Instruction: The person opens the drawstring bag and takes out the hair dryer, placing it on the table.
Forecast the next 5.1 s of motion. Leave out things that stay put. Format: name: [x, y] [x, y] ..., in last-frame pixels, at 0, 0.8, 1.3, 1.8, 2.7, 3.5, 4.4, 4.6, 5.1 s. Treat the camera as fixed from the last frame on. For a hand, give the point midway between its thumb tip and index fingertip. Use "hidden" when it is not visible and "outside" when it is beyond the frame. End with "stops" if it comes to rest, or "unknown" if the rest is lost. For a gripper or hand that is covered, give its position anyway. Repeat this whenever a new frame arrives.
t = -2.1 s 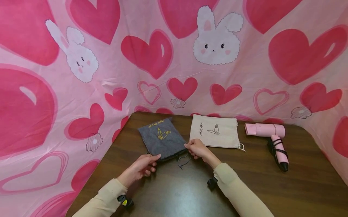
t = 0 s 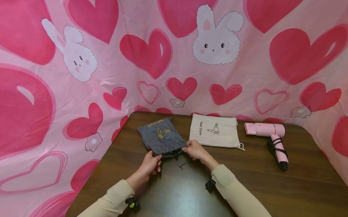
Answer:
left hand: [159, 156] [157, 159] [157, 159] [156, 160] [155, 161] [153, 162] [158, 161] [158, 160] [154, 161]

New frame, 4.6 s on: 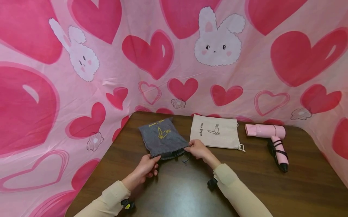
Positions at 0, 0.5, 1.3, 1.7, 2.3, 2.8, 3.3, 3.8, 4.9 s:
left hand: [158, 160] [154, 161] [151, 161] [153, 162] [161, 162] [156, 158] [147, 119] [149, 125] [154, 126]
right hand: [187, 150] [188, 149] [189, 148] [189, 148] [190, 148] [189, 157] [184, 163] [181, 161] [181, 161]

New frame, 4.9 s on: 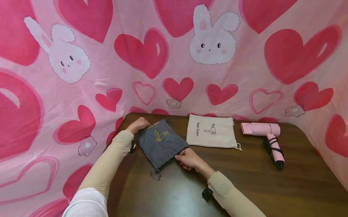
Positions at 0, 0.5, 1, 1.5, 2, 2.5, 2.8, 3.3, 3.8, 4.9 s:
right hand: [178, 162] [179, 161] [181, 162] [181, 161] [182, 161] [183, 161] [183, 162] [184, 163] stops

